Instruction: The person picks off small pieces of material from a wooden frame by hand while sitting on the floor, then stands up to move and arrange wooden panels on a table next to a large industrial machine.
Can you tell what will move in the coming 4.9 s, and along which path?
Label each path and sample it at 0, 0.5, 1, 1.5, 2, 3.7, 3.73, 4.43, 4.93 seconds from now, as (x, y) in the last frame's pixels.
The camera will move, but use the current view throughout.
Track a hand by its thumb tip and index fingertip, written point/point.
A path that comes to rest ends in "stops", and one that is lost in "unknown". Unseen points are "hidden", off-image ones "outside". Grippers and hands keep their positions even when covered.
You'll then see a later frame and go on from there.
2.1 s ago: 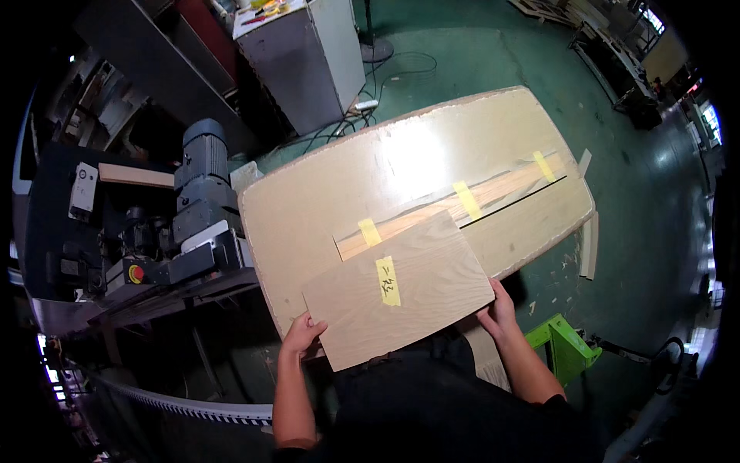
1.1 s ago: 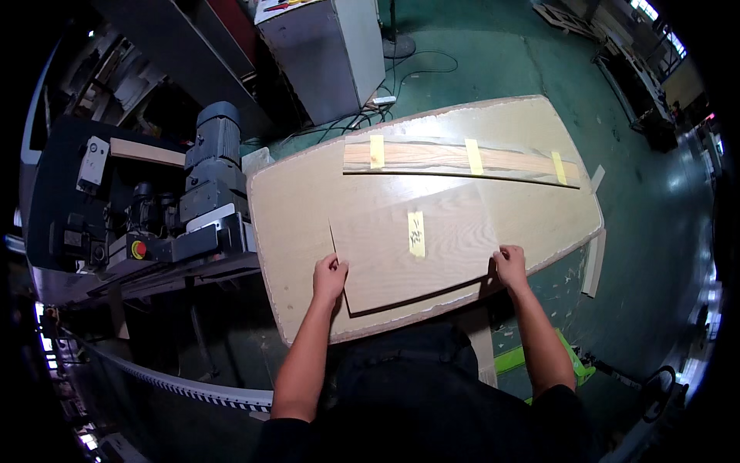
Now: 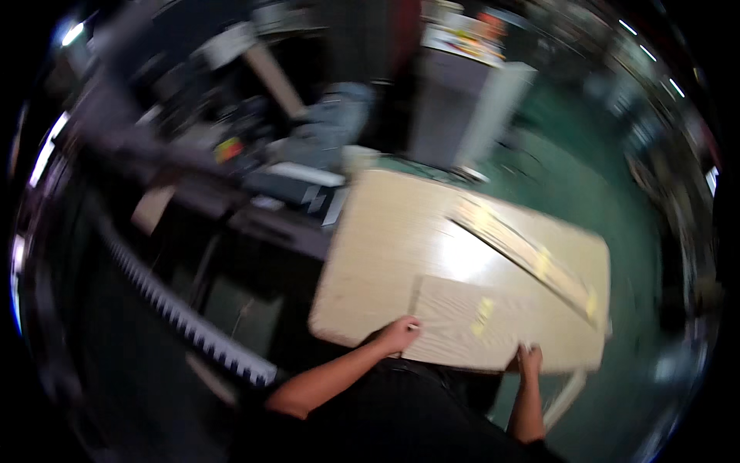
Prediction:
wood panel with yellow tape label: (474, 322) (459, 321) (464, 316) (461, 308) (471, 317) (483, 325) stops
plain wood panel: (154, 206) (154, 206) (154, 206) (154, 206) (154, 206) (284, 285) (283, 288) (376, 290) (422, 297)
left hand: (418, 333)/(416, 326) (399, 333)/(398, 322) (403, 321)/(401, 310) (403, 324)/(398, 308) (405, 327)/(402, 311) (246, 333)/(256, 328) (249, 338)/(260, 333) (327, 313)/(342, 318) (362, 302)/(373, 307)
right hand: (518, 347)/(526, 348) (515, 353)/(532, 349) (531, 354)/(534, 356) (544, 369)/(551, 361) (539, 363)/(542, 362) (438, 346)/(439, 340) (439, 346)/(440, 339) (453, 387)/(473, 321) (516, 366)/(528, 331)

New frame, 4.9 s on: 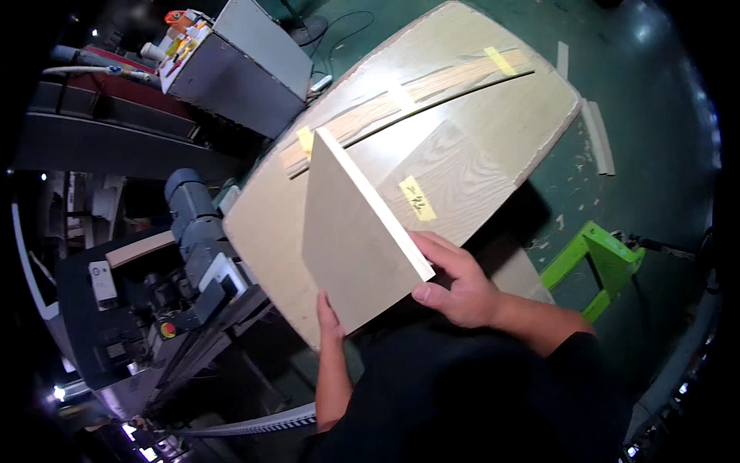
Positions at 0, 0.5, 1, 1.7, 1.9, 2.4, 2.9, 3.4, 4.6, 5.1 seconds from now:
plain wood panel: (356, 237) (409, 218) (487, 195) (477, 203) (470, 204) (450, 208) (484, 212) (472, 212) (487, 234) (454, 225)
left hand: (322, 291)/(337, 281) (317, 290)/(320, 282) (358, 279)/(340, 272) (365, 268)/(350, 262) (367, 268)/(351, 263) (368, 269)/(356, 264) (361, 281)/(358, 272) (364, 280)/(360, 271) (336, 224)/(325, 216) (335, 228)/(328, 225)
right hand: (413, 292)/(400, 232) (443, 242)/(447, 202) (508, 190)/(514, 174) (496, 169)/(495, 169) (501, 171)/(498, 169) (528, 200)/(525, 198) (515, 180)/(517, 179) (492, 175)/(497, 179) (495, 178)/(500, 182) (496, 179)/(504, 182)

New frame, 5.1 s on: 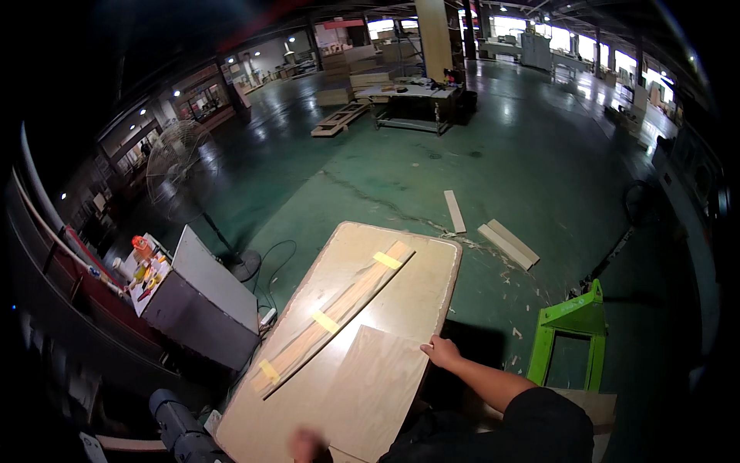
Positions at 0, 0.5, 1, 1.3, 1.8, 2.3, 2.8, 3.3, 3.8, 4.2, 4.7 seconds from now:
plain wood panel: (372, 391) (355, 404) (344, 400) (348, 431) outside stops
left hand: (316, 432)/(310, 431) (320, 432)/(317, 431) (334, 418)/(328, 418) (335, 409)/(329, 409) (312, 457)/(314, 457) outside stops
right hand: (422, 347)/(431, 345) (429, 345)/(438, 344) (440, 332)/(449, 330) (437, 333)/(440, 326) (398, 352)/(397, 338) (369, 370)/(366, 356) (365, 384)/(364, 371) (366, 380)/(363, 365) (363, 383)/(362, 366) stops

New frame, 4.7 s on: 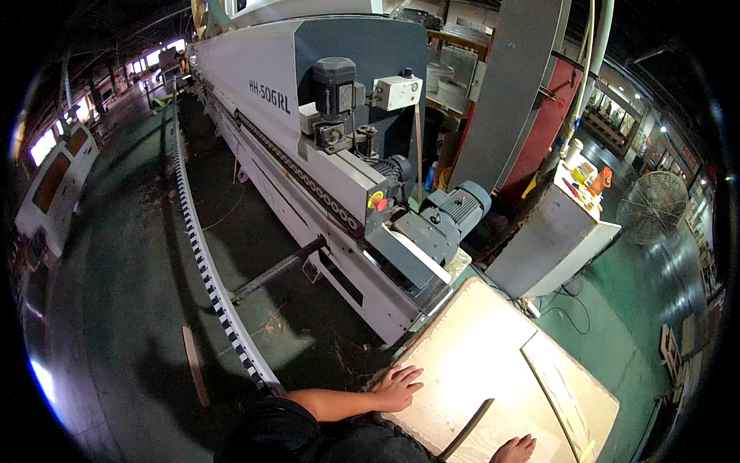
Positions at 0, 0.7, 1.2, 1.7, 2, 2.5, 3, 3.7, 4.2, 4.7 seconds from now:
small narrow wood piece: hidden hidden hidden (420, 295) (438, 298) (471, 342) (458, 353) (463, 363) (479, 365) (459, 346)
left hand: (411, 396)/(422, 383) (410, 397)/(421, 384) (429, 314)/(443, 296) (424, 287)/(424, 279) (446, 328)/(460, 314) (480, 291)/(507, 291) (463, 298)/(497, 303) (481, 315)/(500, 325) (490, 383)/(496, 375) (455, 389)/(469, 377)

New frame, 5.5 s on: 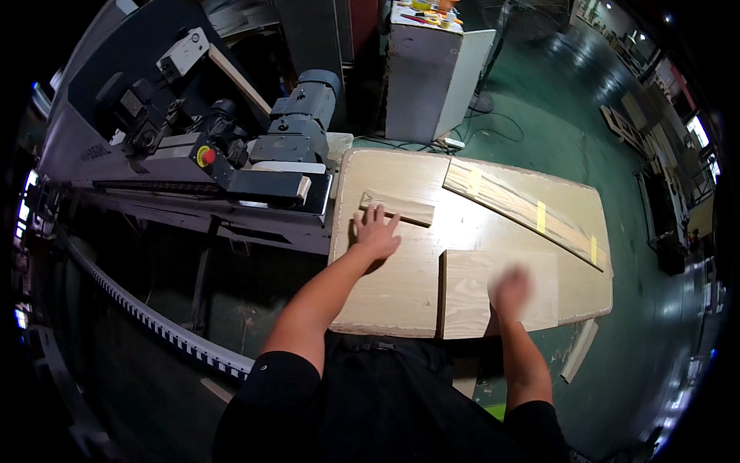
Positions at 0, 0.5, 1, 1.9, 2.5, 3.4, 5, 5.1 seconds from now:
small narrow wood piece: (398, 208) (429, 215) (429, 215) (429, 215) (429, 215) (428, 218) (448, 226) (453, 228)
small narrow wood piece: (303, 189) (312, 193) (345, 190) (415, 222) (416, 203) (429, 207) (451, 219) (456, 221)
left hand: (398, 242)/(398, 217) (311, 188)/(313, 171) (367, 205)/(377, 183) (372, 174)/(423, 172) (440, 228)/(451, 206) (422, 220)/(438, 202) (441, 232)/(459, 215) (447, 233)/(464, 216)

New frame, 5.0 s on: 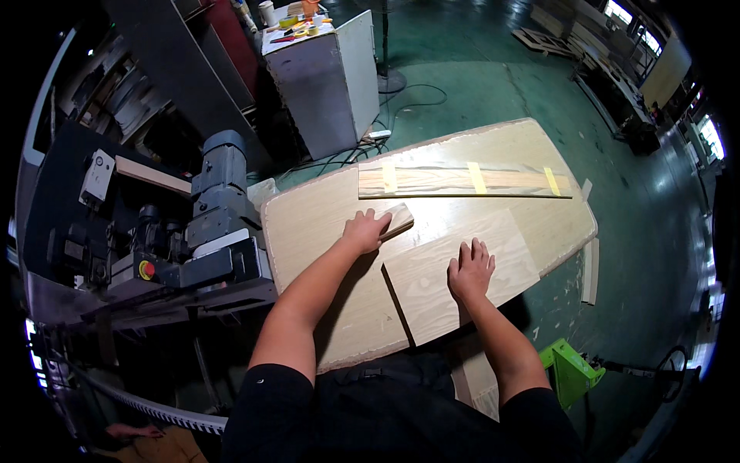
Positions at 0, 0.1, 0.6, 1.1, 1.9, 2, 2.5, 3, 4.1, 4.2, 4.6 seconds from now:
small narrow wood piece: (384, 231) (390, 230) (399, 227) (391, 236) stops
small narrow wood piece: (383, 225) (389, 223) (398, 220) (390, 228) stops
squarish wood panel with yellow label: hidden hidden hidden (113, 359) (113, 359) (113, 359) (113, 359) (113, 359) (163, 370) (165, 369) (177, 358)
left hand: (377, 242)/(388, 217) (384, 240)/(394, 216) (391, 236)/(401, 213) (401, 243)/(397, 211) (309, 317)/(292, 307) (309, 316)/(292, 306) (309, 314)/(292, 306) (298, 316)/(295, 311) (208, 358)/(212, 349) (216, 356)/(219, 348) (249, 357)/(249, 349)
right hand: (456, 261)/(466, 244) (456, 261)/(466, 244) (456, 261)/(466, 244) (460, 259)/(469, 243) (467, 251)/(473, 236) (467, 251)/(474, 236) (470, 251)/(476, 236) (471, 247)/(478, 233) (469, 249)/(475, 234) (466, 252)/(473, 236) (464, 255)/(472, 239)

